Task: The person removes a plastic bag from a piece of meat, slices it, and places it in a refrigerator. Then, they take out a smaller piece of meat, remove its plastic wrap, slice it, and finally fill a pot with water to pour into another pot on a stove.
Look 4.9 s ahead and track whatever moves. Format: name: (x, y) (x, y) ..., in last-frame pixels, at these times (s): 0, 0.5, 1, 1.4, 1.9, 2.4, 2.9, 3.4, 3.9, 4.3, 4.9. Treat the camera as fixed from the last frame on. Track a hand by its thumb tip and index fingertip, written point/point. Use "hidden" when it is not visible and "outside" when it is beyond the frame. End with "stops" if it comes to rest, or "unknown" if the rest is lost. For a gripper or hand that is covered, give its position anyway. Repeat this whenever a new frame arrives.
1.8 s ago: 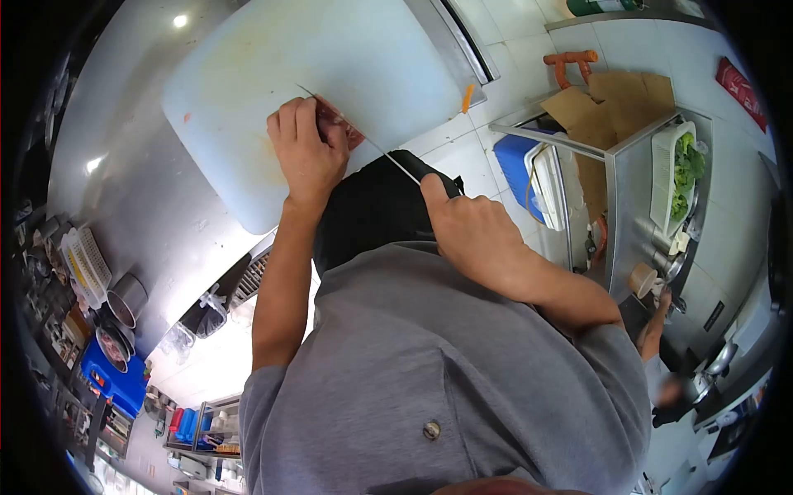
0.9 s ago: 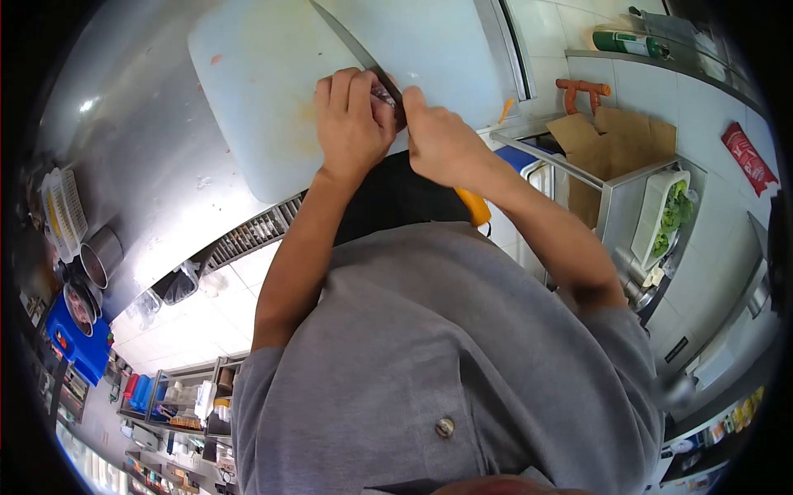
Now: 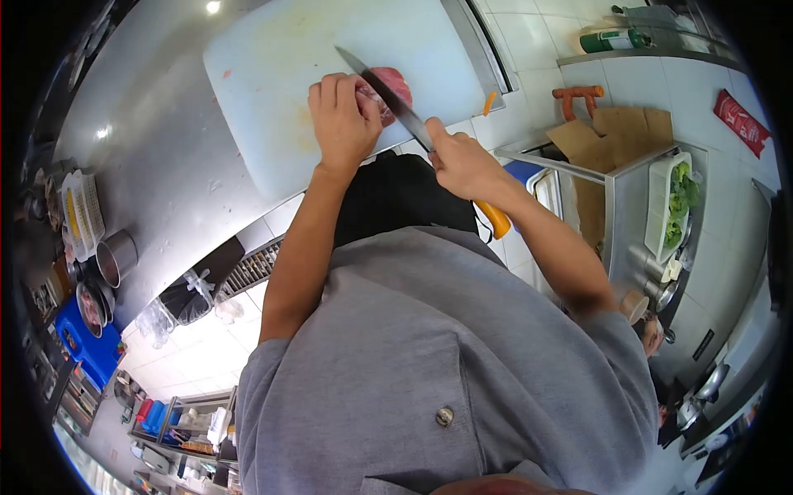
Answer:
large knife with yellow-orange handle: (415, 126) (433, 142) (384, 99) (405, 124) (402, 126) (429, 137) (409, 127) (423, 144) (409, 120) (427, 142) (405, 128)
right hand: (439, 157)/(437, 138) (466, 187)/(460, 161) (407, 135)/(403, 109) (432, 163)/(424, 138) (429, 163)/(421, 139) (459, 178)/(455, 153) (440, 170)/(434, 144) (450, 178)/(444, 152) (436, 154)/(432, 129) (470, 182)/(462, 160) (430, 157)/(422, 132)

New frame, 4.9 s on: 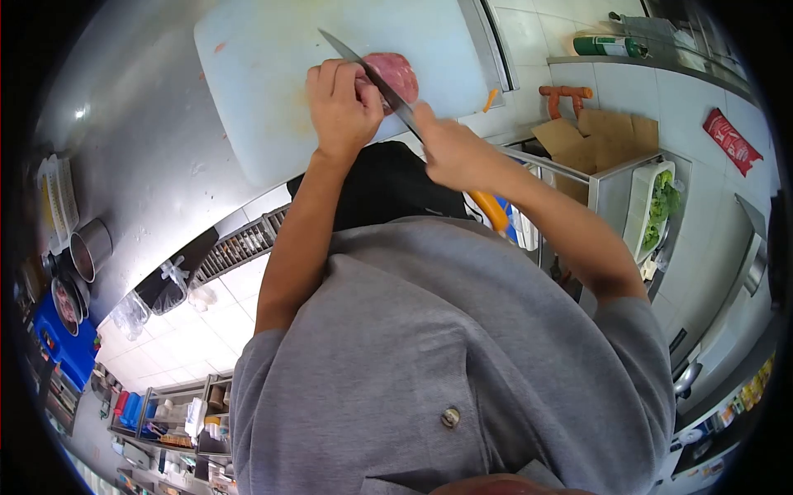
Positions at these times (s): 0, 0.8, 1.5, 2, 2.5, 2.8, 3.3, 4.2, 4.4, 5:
large knife with yellow-orange handle: (409, 119) (416, 110) (385, 98) (386, 99) (392, 105) (410, 111) (428, 133) (377, 98) (416, 134) (422, 128)
right hand: (432, 151)/(426, 125) (445, 150)/(440, 122) (415, 132)/(406, 106) (415, 135)/(405, 104) (419, 142)/(407, 112) (440, 148)/(432, 121) (469, 177)/(461, 151) (405, 129)/(394, 102) (445, 173)/(436, 143) (456, 167)/(451, 142)

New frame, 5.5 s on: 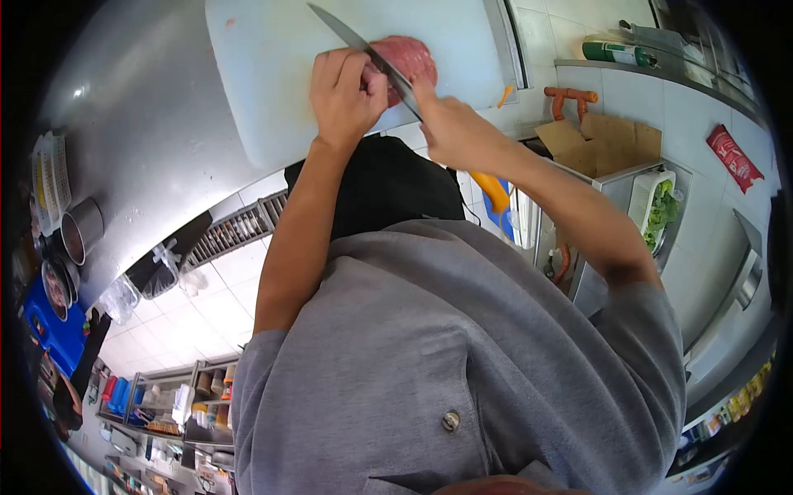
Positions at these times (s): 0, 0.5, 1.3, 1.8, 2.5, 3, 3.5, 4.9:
large knife with yellow-orange handle: (408, 97) (406, 99) (434, 117) (435, 128) (417, 109) (398, 91) (440, 117) (397, 91)
right hand: (432, 137)/(425, 106) (430, 131)/(426, 107) (463, 160)/(457, 132) (472, 174)/(464, 146) (440, 144)/(436, 119) (429, 144)/(418, 110) (465, 154)/(465, 126) (430, 139)/(418, 113)

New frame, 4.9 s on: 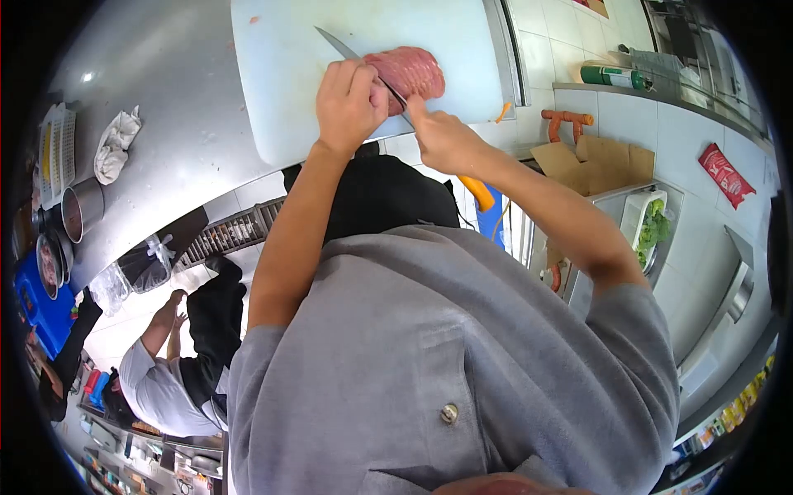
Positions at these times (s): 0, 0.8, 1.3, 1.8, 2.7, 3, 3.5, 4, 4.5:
large knife with yellow-orange handle: (403, 101) (428, 138) (426, 138) (424, 143) (429, 133) (440, 140) (438, 137) (394, 92) (391, 96)
left hand: (366, 81)/(374, 74) (390, 108)/(367, 68) (377, 109)/(365, 64) (387, 116)/(355, 71) (382, 111)/(383, 84) (380, 109)/(379, 82) stops
right hand: (431, 148)/(421, 123) (457, 176)/(447, 148) (452, 176)/(441, 146) (442, 174)/(442, 153) (450, 163)/(451, 146) (460, 171)/(465, 156) (465, 177)/(468, 161) (406, 125)/(407, 104) (415, 133)/(414, 114)

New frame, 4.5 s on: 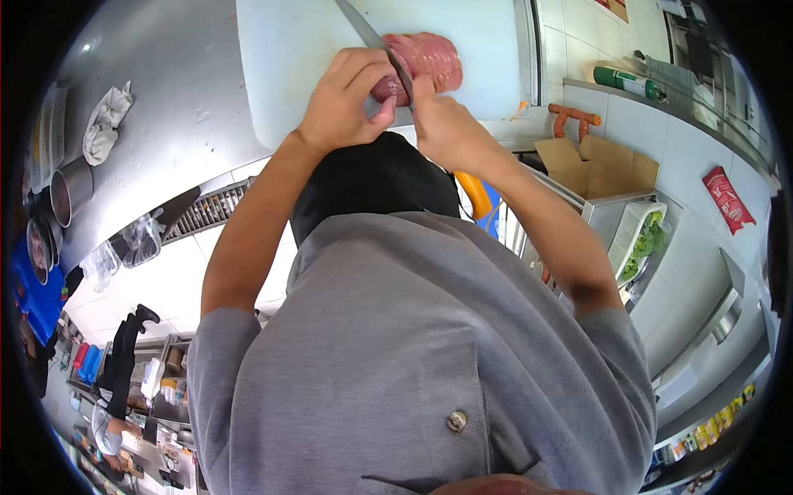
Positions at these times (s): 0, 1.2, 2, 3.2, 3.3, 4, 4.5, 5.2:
large knife with yellow-orange handle: (405, 84) (463, 148) (469, 114) (424, 105) (431, 109) (537, 5) (640, 38) hidden
piece of raw red meat: (419, 67) (425, 75) (461, 63) (437, 64) (443, 67) (596, 105) (644, 102) hidden
left hand: (386, 98)/(394, 71) (388, 94)/(390, 69) (393, 100)/(400, 72) (385, 93)/(390, 69) (388, 96)/(393, 73) (519, 79)/(536, 56) (634, 76)/(643, 70) unknown
right hand: (427, 126)/(427, 106) (477, 184)/(481, 163) (424, 154)/(428, 115) (415, 142)/(417, 114) (421, 141)/(422, 114) (475, 12)/(469, 1) (639, 76)/(631, 76) (603, 107)/(599, 107)

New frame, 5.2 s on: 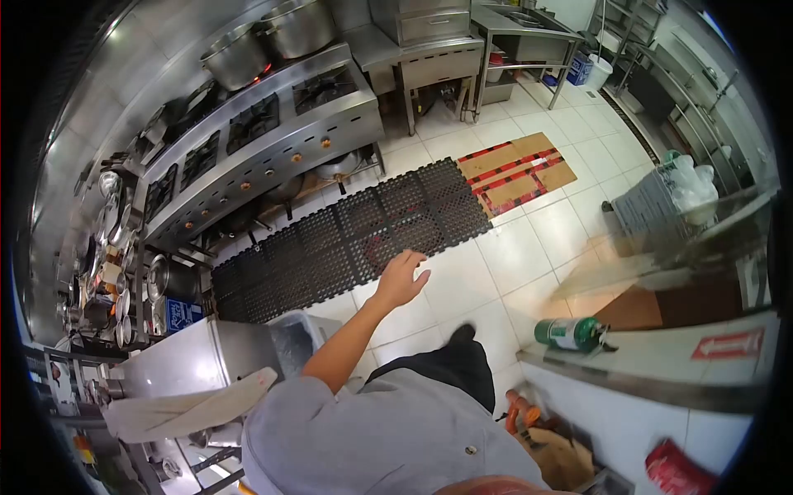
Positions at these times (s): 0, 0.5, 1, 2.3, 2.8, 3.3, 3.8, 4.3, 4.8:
two-handled steel pot: hidden hidden (521, 26) (521, 26) (521, 26) (518, 28) (528, 25) outside outside
left hand: (427, 270)/(422, 257) (410, 272)/(407, 281) (468, 113)/(466, 119) (510, 4)/(511, 5) outside (499, 18)/(498, 22) (505, 23)/(508, 24) outside outside
right hand: (496, 430)/(497, 428) (574, 255)/(572, 264) (576, 149)/(573, 156) (582, 63)/(582, 65) (547, 20)/(545, 20) (535, 34)/(533, 37) (541, 22)/(541, 26) outside outside

